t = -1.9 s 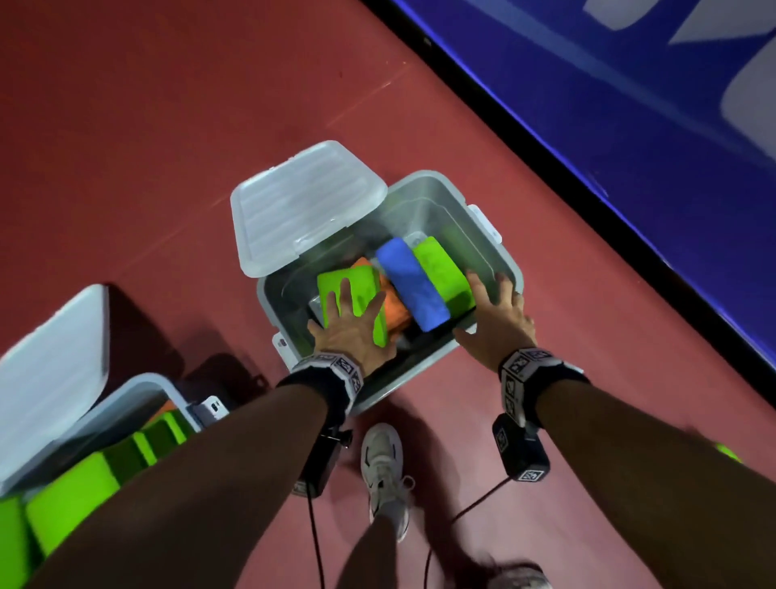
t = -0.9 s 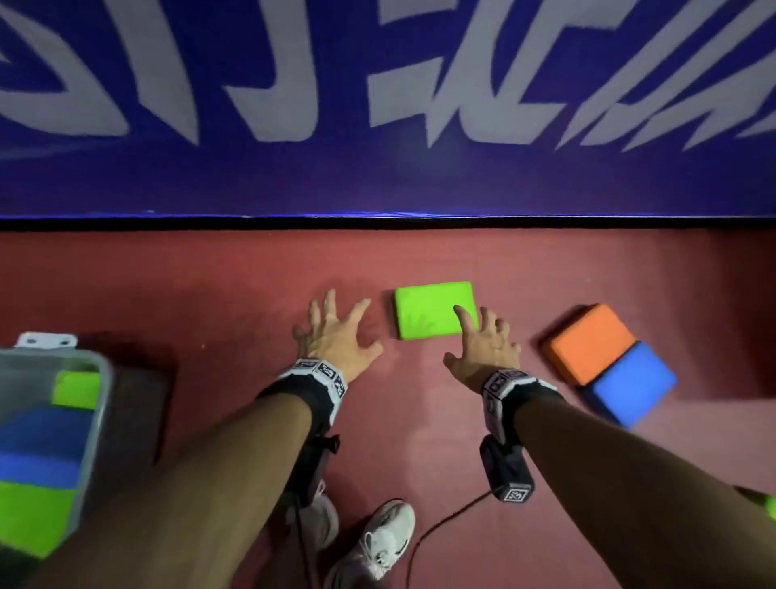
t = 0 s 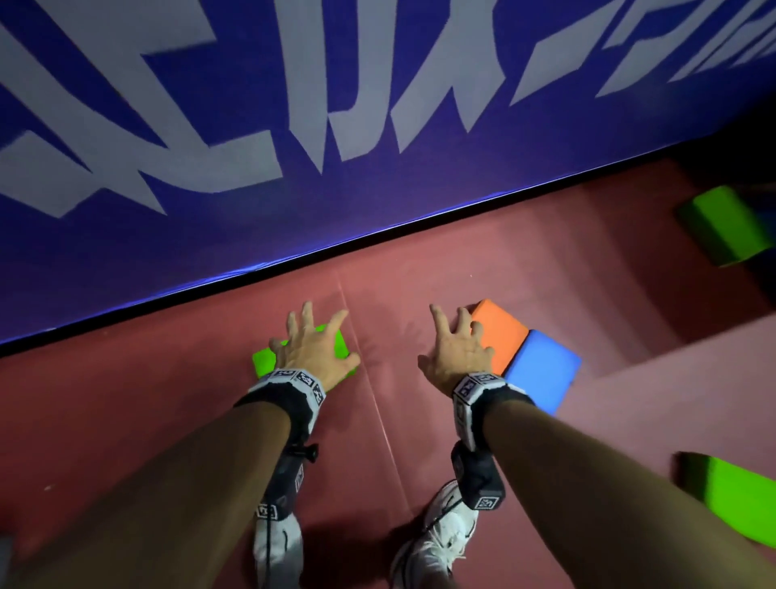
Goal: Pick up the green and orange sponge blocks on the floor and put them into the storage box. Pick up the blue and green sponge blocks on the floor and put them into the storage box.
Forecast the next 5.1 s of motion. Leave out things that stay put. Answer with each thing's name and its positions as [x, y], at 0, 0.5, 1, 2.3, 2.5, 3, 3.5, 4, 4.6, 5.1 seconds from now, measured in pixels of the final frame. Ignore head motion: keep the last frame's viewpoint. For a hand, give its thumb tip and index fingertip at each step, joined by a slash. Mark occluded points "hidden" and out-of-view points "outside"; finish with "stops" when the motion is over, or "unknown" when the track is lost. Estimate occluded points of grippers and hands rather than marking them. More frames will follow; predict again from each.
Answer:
green sponge block: [297, 352] [297, 352] [296, 361] [326, 349] [272, 340] outside outside outside outside hidden
orange sponge block: [498, 334] [498, 334] [507, 329] [461, 313] [379, 299] [22, 343] outside outside outside hidden
left hand: [357, 356]/[345, 310] [386, 384]/[381, 335] [347, 381]/[345, 336] [330, 369]/[318, 322] [272, 358]/[245, 315] outside outside outside outside [268, 324]/[257, 287]
right hand: [419, 357]/[436, 304] [419, 369]/[438, 334] [432, 356]/[455, 336] [427, 353]/[449, 329] [355, 345]/[361, 310] outside outside outside outside [310, 323]/[319, 282]

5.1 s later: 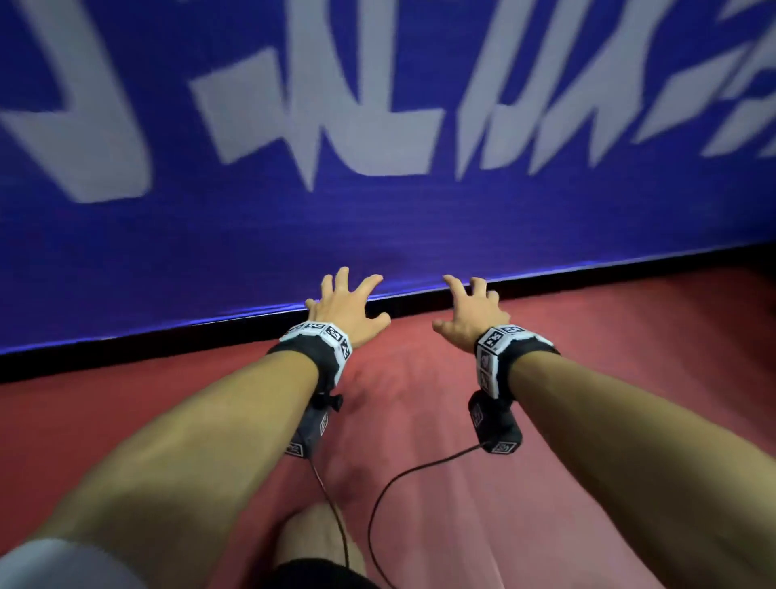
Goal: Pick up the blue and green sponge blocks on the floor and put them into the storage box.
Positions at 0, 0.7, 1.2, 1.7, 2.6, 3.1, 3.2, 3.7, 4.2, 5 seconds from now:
blue sponge block: [703, 463] [703, 463] [696, 470] [697, 410] outside outside outside outside outside outside
left hand: [385, 315]/[378, 275] [657, 467]/[660, 432] [666, 497]/[661, 450] [678, 467]/[679, 402] outside outside outside outside outside outside
right hand: [432, 322]/[445, 277] [700, 509]/[733, 490] [697, 505]/[727, 511] [710, 424]/[719, 437] outside outside outside outside outside outside

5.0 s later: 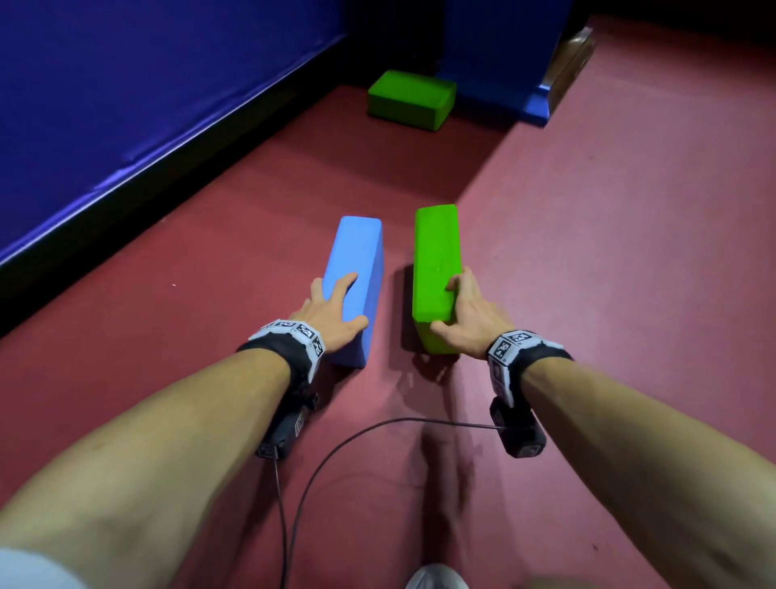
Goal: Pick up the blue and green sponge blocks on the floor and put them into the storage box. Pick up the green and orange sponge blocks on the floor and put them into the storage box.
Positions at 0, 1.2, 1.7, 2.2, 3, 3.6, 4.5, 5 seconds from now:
blue sponge block: [355, 282] outside hidden hidden hidden hidden hidden hidden
green sponge block: [438, 274] [165, 231] hidden hidden hidden hidden hidden hidden
left hand: [360, 319]/[353, 275] outside unknown
right hand: [429, 322]/[450, 291] [124, 286]/[92, 198] unknown

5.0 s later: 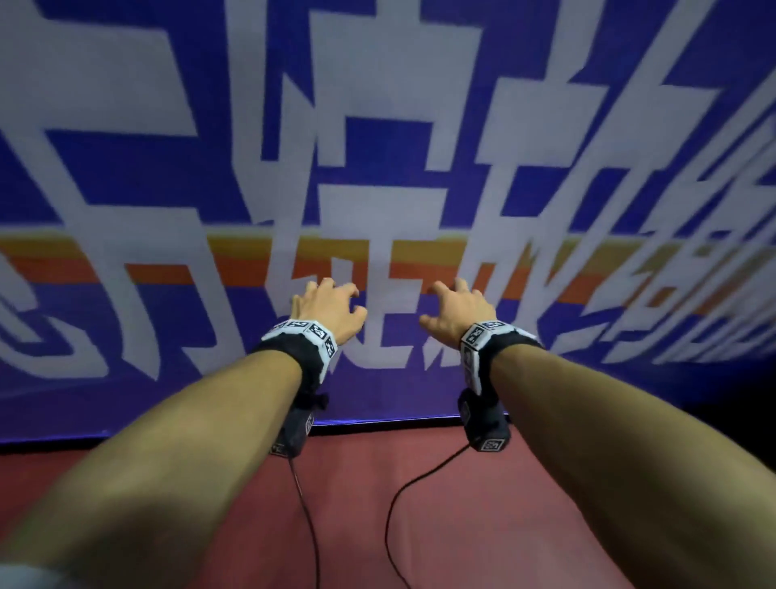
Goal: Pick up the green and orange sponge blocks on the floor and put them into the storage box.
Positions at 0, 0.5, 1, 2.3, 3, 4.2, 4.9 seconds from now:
green sponge block: [752, 491] [752, 491] [752, 491] [752, 491] [753, 491] outside outside
left hand: [360, 307]/[354, 291] [761, 228]/[727, 207] outside outside [752, 483]/[760, 470] outside outside
right hand: [421, 316]/[431, 290] outside outside outside [759, 513]/outside outside outside

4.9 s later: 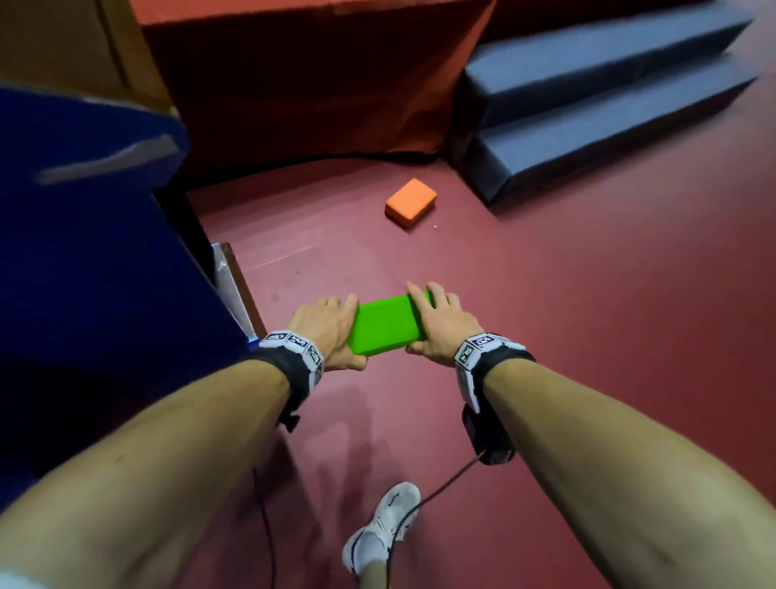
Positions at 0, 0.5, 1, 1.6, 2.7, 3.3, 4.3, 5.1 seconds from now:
green sponge block: [387, 323] [445, 198] [412, 98] [395, 92] [406, 213] [398, 232] [399, 232] [424, 177]
orange sponge block: [411, 202] [411, 202] [411, 202] [411, 202] [412, 204] [396, 219] [401, 219] [415, 170]
left hand: [366, 360]/[349, 312] [455, 208]/[436, 156] [426, 100]/[412, 66] [415, 78]/[389, 60] [421, 200]/[403, 201] [410, 222]/[396, 219] [418, 223]/[397, 218] [446, 166]/[422, 156]
right hand: [407, 349]/[411, 281] [511, 224]/[519, 178] [469, 116]/[468, 87] [451, 69]/[435, 49] [426, 193]/[408, 180] [410, 210]/[392, 191] [413, 208]/[394, 195] [432, 150]/[408, 134]

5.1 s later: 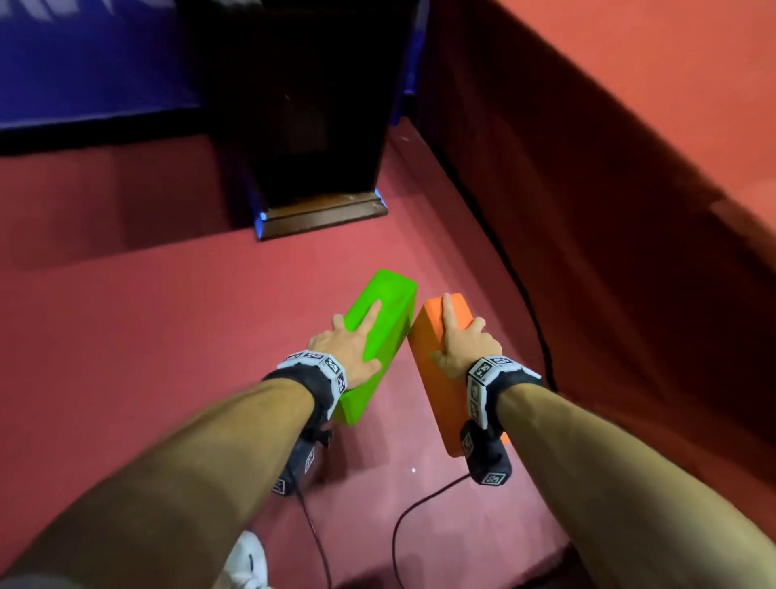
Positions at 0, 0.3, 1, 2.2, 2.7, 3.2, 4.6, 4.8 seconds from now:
green sponge block: [376, 334] [121, 177] hidden hidden hidden hidden outside outside
orange sponge block: [446, 368] [272, 216] hidden hidden hidden hidden outside outside
left hand: [377, 360]/[381, 299] [156, 226]/[131, 111] unknown
right hand: [432, 350]/[448, 294] [259, 221]/[268, 114] unknown

